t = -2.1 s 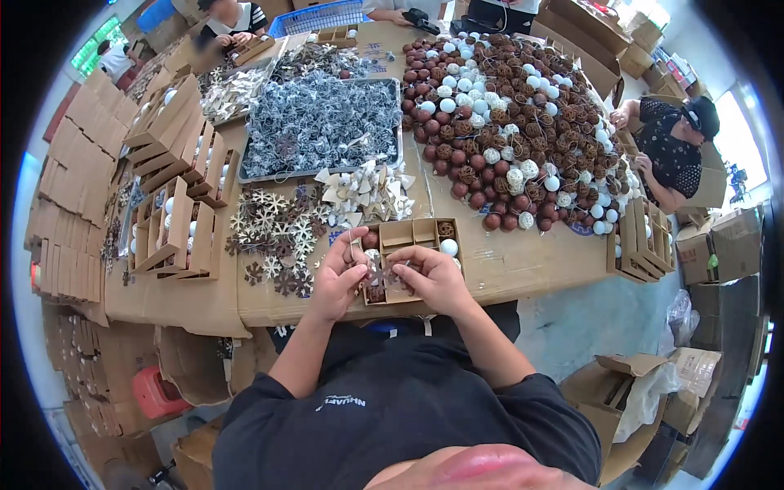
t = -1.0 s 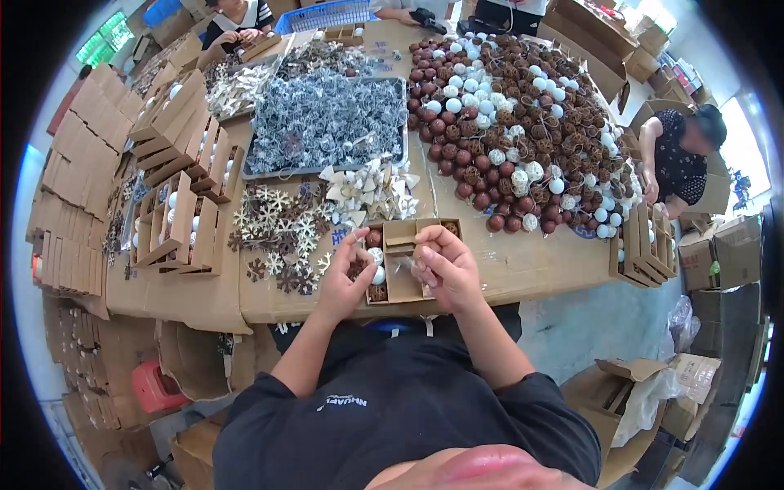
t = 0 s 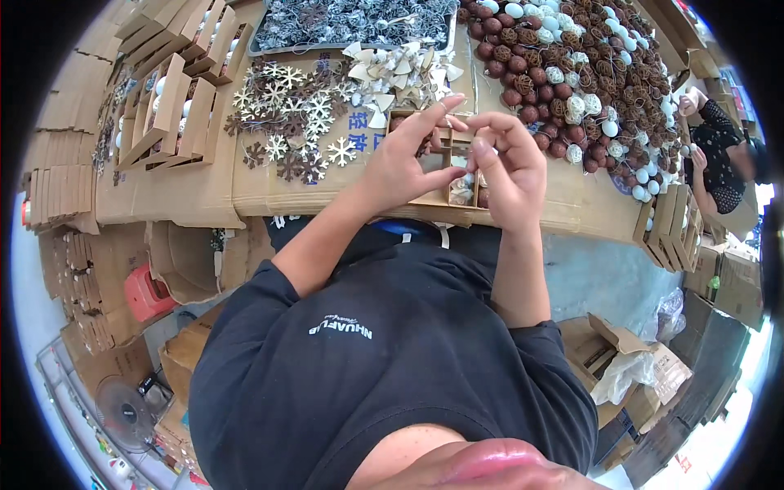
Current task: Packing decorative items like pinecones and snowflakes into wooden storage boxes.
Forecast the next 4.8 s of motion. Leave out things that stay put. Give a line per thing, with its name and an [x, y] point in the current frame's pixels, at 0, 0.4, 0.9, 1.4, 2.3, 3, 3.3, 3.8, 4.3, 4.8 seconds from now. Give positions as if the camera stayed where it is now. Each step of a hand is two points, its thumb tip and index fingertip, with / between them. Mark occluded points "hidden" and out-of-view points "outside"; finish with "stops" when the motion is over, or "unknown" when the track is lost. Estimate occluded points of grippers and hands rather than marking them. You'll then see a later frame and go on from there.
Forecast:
bunch of wooden snowflakes: [428, 147] [449, 168] [405, 233] [323, 226] [397, 173] [407, 188] [404, 191] [374, 186] [312, 211] [295, 200]
left hand: [462, 172]/[459, 97] [473, 189]/[480, 129] [419, 229]/[441, 208] [323, 221]/[342, 161] [415, 184]/[416, 135] [416, 206]/[416, 141] [418, 203]/[419, 141] [379, 192]/[392, 163] [304, 182]/[334, 143] [276, 172]/[288, 147]
right hand: [475, 141]/[472, 119] [499, 133]/[491, 109] [440, 175]/[435, 158] [372, 159]/[378, 145] [424, 167]/[423, 165] [439, 150]/[426, 152] [417, 162]/[407, 159] [411, 144]/[401, 146] [344, 129]/[356, 116] [345, 100]/[359, 91]

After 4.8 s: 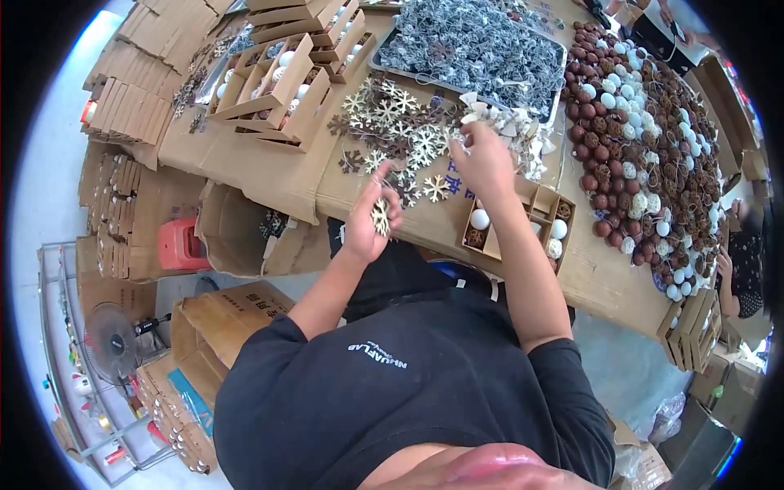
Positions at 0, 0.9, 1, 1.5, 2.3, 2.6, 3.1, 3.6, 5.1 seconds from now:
bunch of wooden snowflakes: [381, 217] [357, 171] [355, 170] [351, 174] [349, 168] [349, 171] [349, 177] [350, 176] [471, 235]
left hand: [374, 185]/[388, 166] [365, 166]/[351, 136] [365, 165]/[351, 136] [359, 169]/[346, 142] [356, 171]/[339, 139] [353, 172]/[332, 141] [349, 172]/[331, 141] [352, 170]/[334, 139] [493, 243]/[504, 201]
right hand: [453, 141]/[466, 137] [401, 163]/[403, 159] [403, 150]/[405, 145] [529, 302]/[530, 305] [523, 272]/[534, 265] [520, 287]/[513, 281] [445, 186]/[455, 186] [439, 98]/[434, 105] [514, 198]/[503, 197]

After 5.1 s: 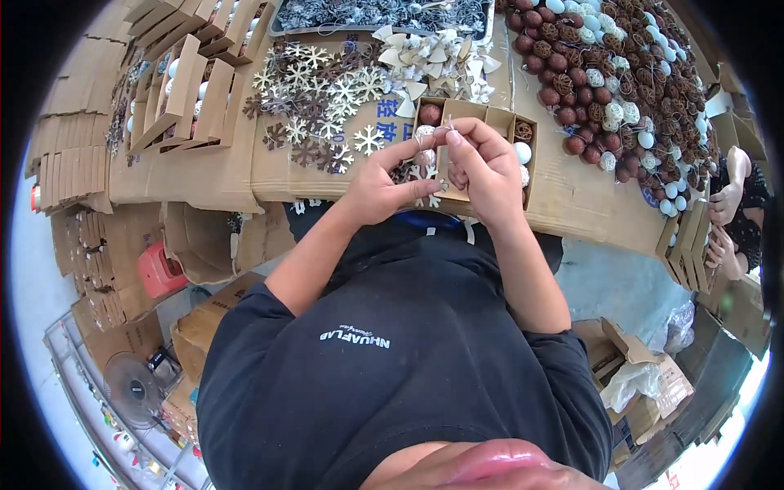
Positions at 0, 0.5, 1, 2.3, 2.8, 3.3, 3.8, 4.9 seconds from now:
bunch of wooden snowflakes: [414, 184] [408, 184] [408, 198] [451, 174] [453, 180] [461, 117] [462, 126] [466, 125]
left hand: [441, 186]/[445, 135] [415, 193]/[434, 162] [411, 187]/[459, 139] [424, 142]/[440, 148] [436, 148]/[456, 150] [407, 145]/[416, 129] [413, 171]/[405, 163] [395, 200]/[387, 192]
right hand: [453, 130]/[440, 132] [436, 141]/[430, 148] [444, 172]/[421, 171] [453, 198]/[467, 176] [442, 200]/[465, 180] [473, 125]/[485, 118] [466, 128]/[488, 127] [544, 188]/[550, 202]

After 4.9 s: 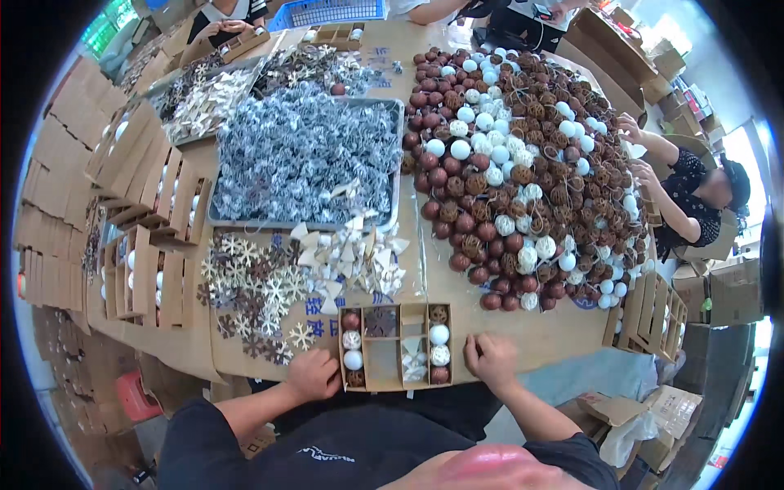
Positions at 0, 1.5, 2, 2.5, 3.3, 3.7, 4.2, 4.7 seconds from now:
stack of wooden ornament boxes: [648, 315] [648, 315] [648, 315] [644, 317] [636, 321] [641, 329] [669, 314] [666, 199]
left hand: [338, 375]/[329, 371] [77, 395]/[79, 357] unknown
right hand: [472, 339]/[480, 349] [478, 320]/[484, 331] [482, 328]/[486, 339] [621, 351]/[613, 346] [614, 353]/[614, 342] [625, 360]/[623, 348] [643, 355]/[642, 341] [659, 263]/[654, 246]

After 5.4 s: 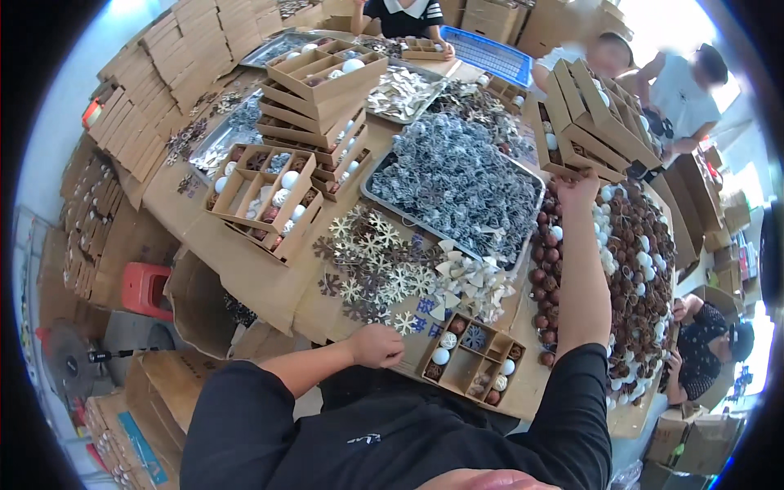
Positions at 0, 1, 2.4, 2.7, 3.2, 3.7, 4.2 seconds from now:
stack of wooden ornament boxes: [590, 120] [560, 102] [517, 83] stops
left hand: [399, 355]/[392, 352] [400, 356]/[392, 354] [399, 349]/[390, 349] [396, 337]/[395, 328] [433, 296]/[432, 283] [447, 215]/[459, 204] [461, 164]/[453, 176]
right hand: [585, 165]/[580, 165] [551, 141]/[549, 141] [519, 265]/[512, 257] [513, 362]/[512, 359] [517, 376]/[521, 370] [514, 372]/[518, 368] [510, 376]/[514, 372]

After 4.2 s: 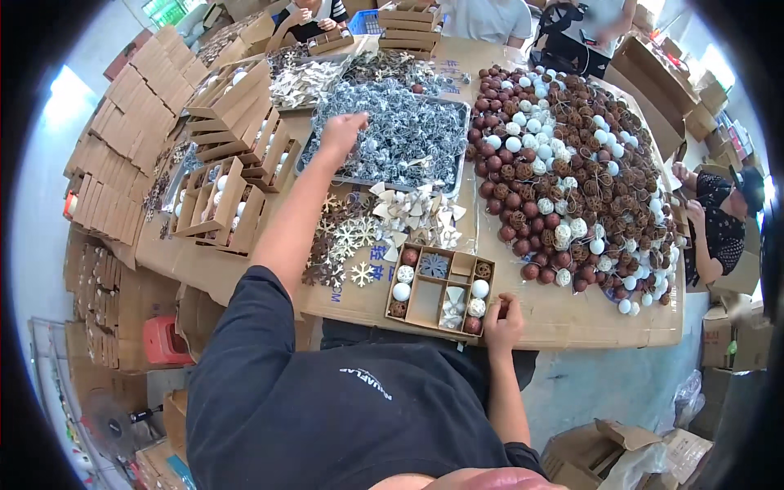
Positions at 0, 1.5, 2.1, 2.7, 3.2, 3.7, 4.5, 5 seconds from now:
bunch of frosted pinecones: hidden hidden [364, 114] [361, 145] [403, 230] [428, 259] [438, 266] [440, 266]
left hand: [365, 115]/[365, 130] [397, 139]/[393, 136] [376, 95]/[371, 101] [350, 118]/[366, 119] [364, 193]/[407, 209] [384, 224]/[411, 230] [418, 247]/[441, 255] [431, 256]/[440, 254]
right hand: [499, 302]/[501, 297] [497, 300]/[500, 295] [497, 297]/[500, 292] [498, 297]/[499, 293] [419, 251]/[434, 217] [445, 266]/[442, 263] [453, 264]/[453, 265] [452, 265]/[452, 265]

